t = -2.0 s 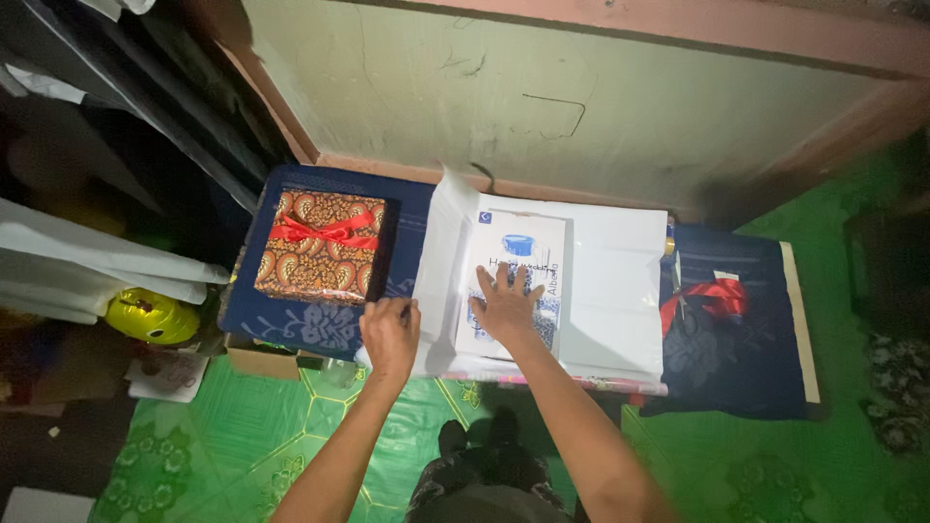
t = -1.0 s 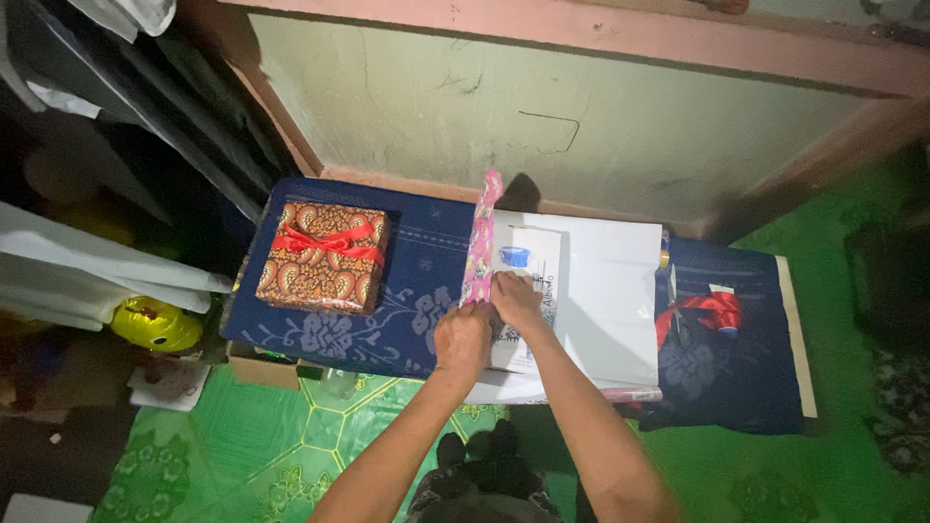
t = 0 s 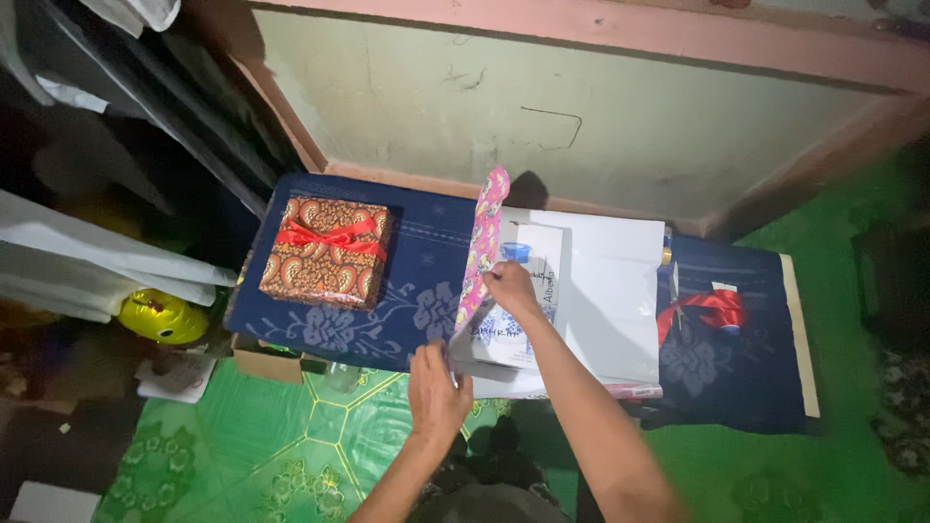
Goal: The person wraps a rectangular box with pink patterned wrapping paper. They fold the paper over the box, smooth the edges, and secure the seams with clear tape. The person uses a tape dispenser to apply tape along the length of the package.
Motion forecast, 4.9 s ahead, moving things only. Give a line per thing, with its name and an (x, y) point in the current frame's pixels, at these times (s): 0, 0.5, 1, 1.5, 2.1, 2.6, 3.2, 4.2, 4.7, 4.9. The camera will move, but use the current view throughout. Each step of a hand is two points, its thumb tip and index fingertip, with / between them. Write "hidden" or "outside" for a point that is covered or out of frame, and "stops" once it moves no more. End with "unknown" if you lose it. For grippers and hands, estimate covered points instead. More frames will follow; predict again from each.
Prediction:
left hand: (461, 377)/(441, 346) (454, 396)/(452, 384) (480, 413)/(482, 400) (497, 407)/(496, 391) (493, 325)/(490, 288) (508, 317)/(498, 279) (515, 306)/(508, 272) (517, 300)/(511, 267) (513, 295)/(511, 265) (513, 294)/(513, 264)
right hand: (485, 276)/(493, 277) (487, 273)/(492, 278) (494, 278)/(500, 286) (506, 286)/(513, 292) (506, 291)/(512, 297) (506, 289)/(516, 293) (525, 254)/(536, 256) (490, 185)/(496, 179) (496, 188)/(500, 188) (499, 191)/(501, 191)

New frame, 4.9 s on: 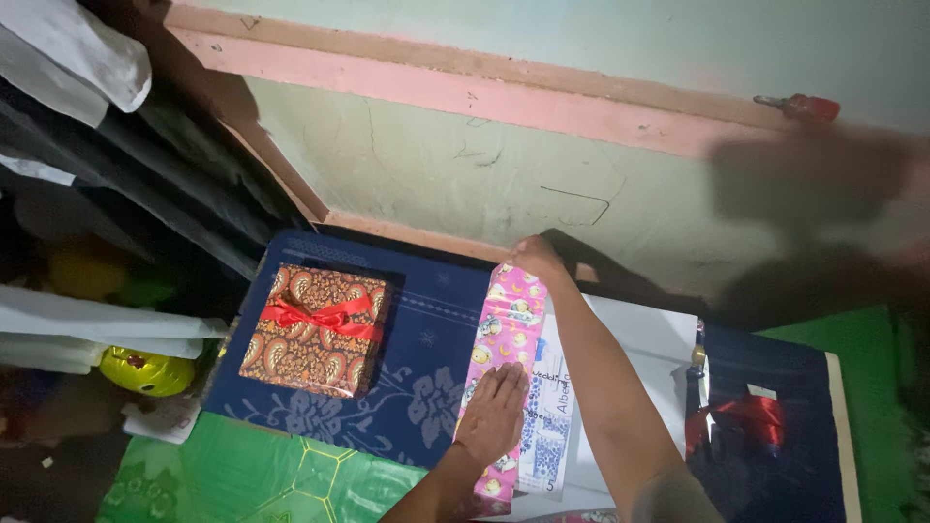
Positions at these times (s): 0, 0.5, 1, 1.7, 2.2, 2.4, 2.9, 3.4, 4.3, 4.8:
pink patterned wrapping paper: (573, 401) (575, 400) (572, 409) (571, 411) (574, 411) (574, 410) (572, 410) (573, 412) (577, 422) (573, 421)
left hand: (520, 411)/(522, 374) (520, 414)/(523, 374) (517, 419)/(521, 380) (520, 422)/(506, 381) (523, 422)/(509, 380) (525, 423)/(511, 380) (526, 424)/(511, 380) (525, 422)/(514, 380) (522, 425)/(513, 383) (538, 485)/(519, 436)
right hand: (510, 262)/(512, 260) (520, 251)/(525, 236) (539, 343)/(545, 342) (533, 335)/(540, 334) (533, 313)/(544, 312) (539, 308)/(544, 308) (537, 307)/(541, 308) (540, 306)/(544, 303) (519, 406)/(522, 375) (520, 405)/(518, 375)

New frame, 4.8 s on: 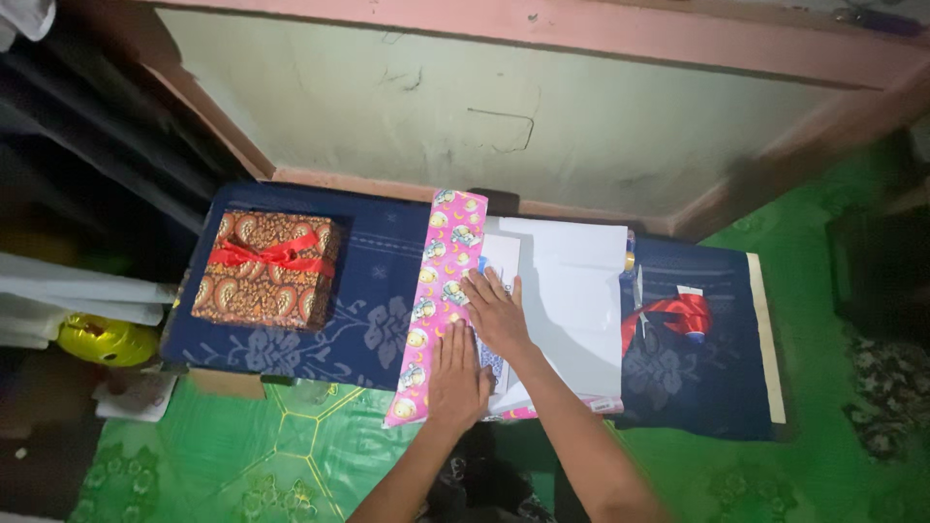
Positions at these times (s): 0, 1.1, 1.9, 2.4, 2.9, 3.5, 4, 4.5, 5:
pink patterned wrapping paper: (514, 312) (514, 314) (509, 323) (507, 325) (512, 328) (512, 324) (515, 328) (510, 333) (500, 328)
left hand: (485, 369)/(465, 328) (458, 337)/(452, 300) stops
right hand: (468, 307)/(464, 281) (464, 317)/(468, 285) (450, 388)/(462, 354) (452, 389)/(462, 361) (582, 346)/(603, 336) (609, 365)/(624, 365) (606, 381)/(619, 367) (598, 375)/(609, 361) (564, 375)/(580, 352)

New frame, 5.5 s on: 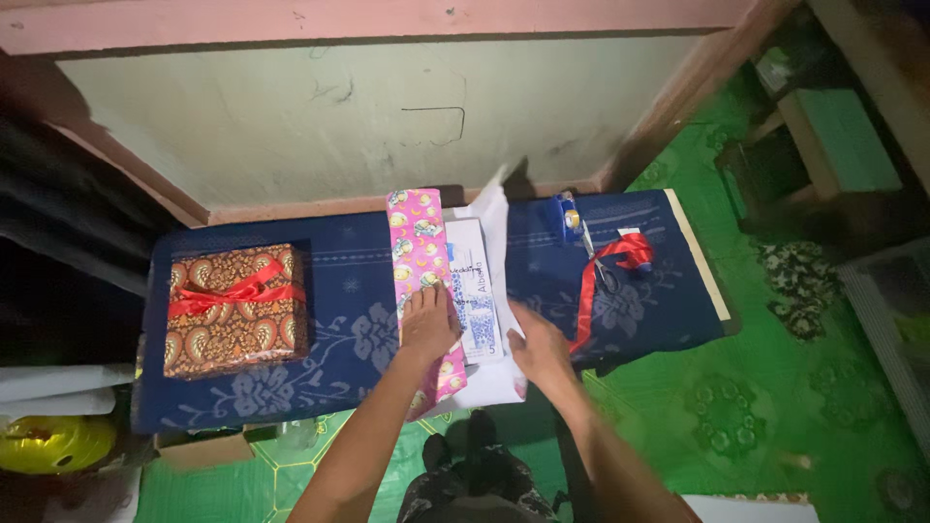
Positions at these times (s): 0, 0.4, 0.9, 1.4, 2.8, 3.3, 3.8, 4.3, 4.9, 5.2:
left hand: (452, 321)/(438, 285) (468, 290)/(448, 288) (463, 281)/(467, 273) (449, 286)/(444, 282) (438, 297)/(427, 278) (436, 298)/(422, 297) (436, 303)/(420, 280) stops
right hand: (511, 334)/(508, 299) (490, 346)/(484, 306) (470, 351)/(458, 313) (447, 389)/(440, 336) (444, 431)/(439, 413) (455, 377)/(454, 367) (461, 308)/(468, 280) (455, 299)/(463, 264) (484, 234)/(483, 224) (481, 202)/(481, 191)

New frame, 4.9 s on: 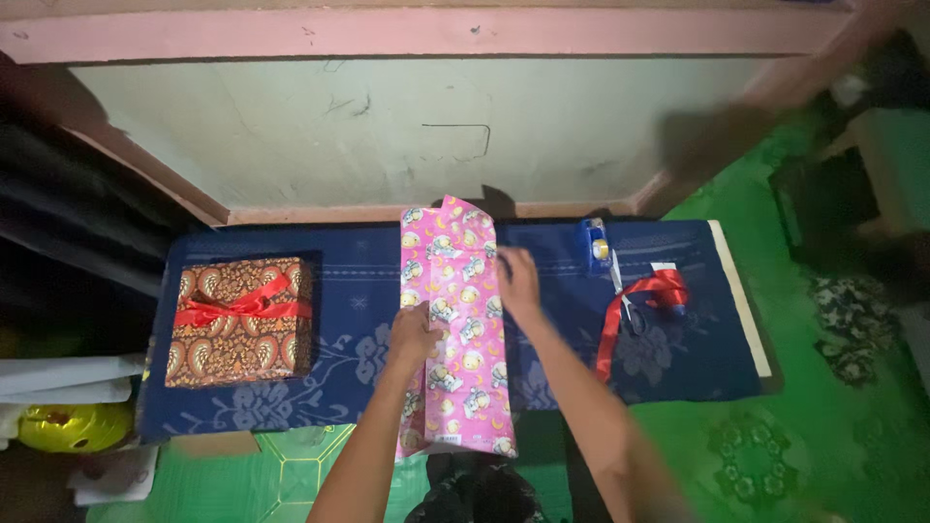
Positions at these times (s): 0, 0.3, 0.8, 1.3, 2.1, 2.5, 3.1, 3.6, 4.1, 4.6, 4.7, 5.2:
left hand: (441, 333)/(429, 308) (441, 332)/(431, 305) (439, 332)/(426, 334) (440, 332)/(426, 334) (447, 331)/(434, 329) (447, 333)/(441, 333) (443, 337)/(433, 331) (444, 338)/(428, 339) (441, 338)/(425, 339) (441, 338)/(429, 334) (439, 337)/(428, 331) (434, 341)/(425, 322)
right hand: (499, 262)/(499, 252) (499, 225)/(500, 213) (490, 212)/(490, 207) (487, 214)/(489, 211) (510, 215)/(512, 209) (515, 202)/(503, 206) (509, 213)/(511, 210) (510, 213)/(508, 212) (507, 211)/(506, 210) (507, 206)/(501, 207) (501, 200)/(497, 194) (472, 269)/(478, 240)

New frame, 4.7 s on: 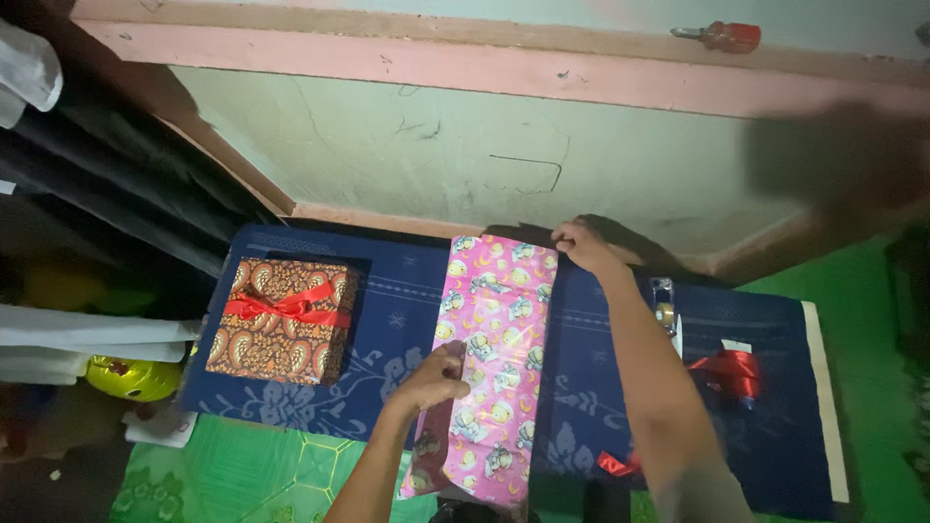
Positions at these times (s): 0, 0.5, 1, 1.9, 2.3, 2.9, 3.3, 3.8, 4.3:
left hand: (464, 391)/(454, 379) (457, 393)/(453, 367) (473, 376)/(453, 381) (439, 378)/(438, 368) (442, 398)/(424, 368) (448, 416)/(432, 374) (453, 404)/(425, 365) stops
right hand: (559, 245)/(556, 237) (512, 323)/(524, 293) (485, 347)/(504, 314) (466, 367)/(485, 333) (455, 372)/(475, 339) (452, 387)/(461, 354) (487, 412)/(502, 380) (442, 508)/(436, 503) (474, 482)/(470, 469)

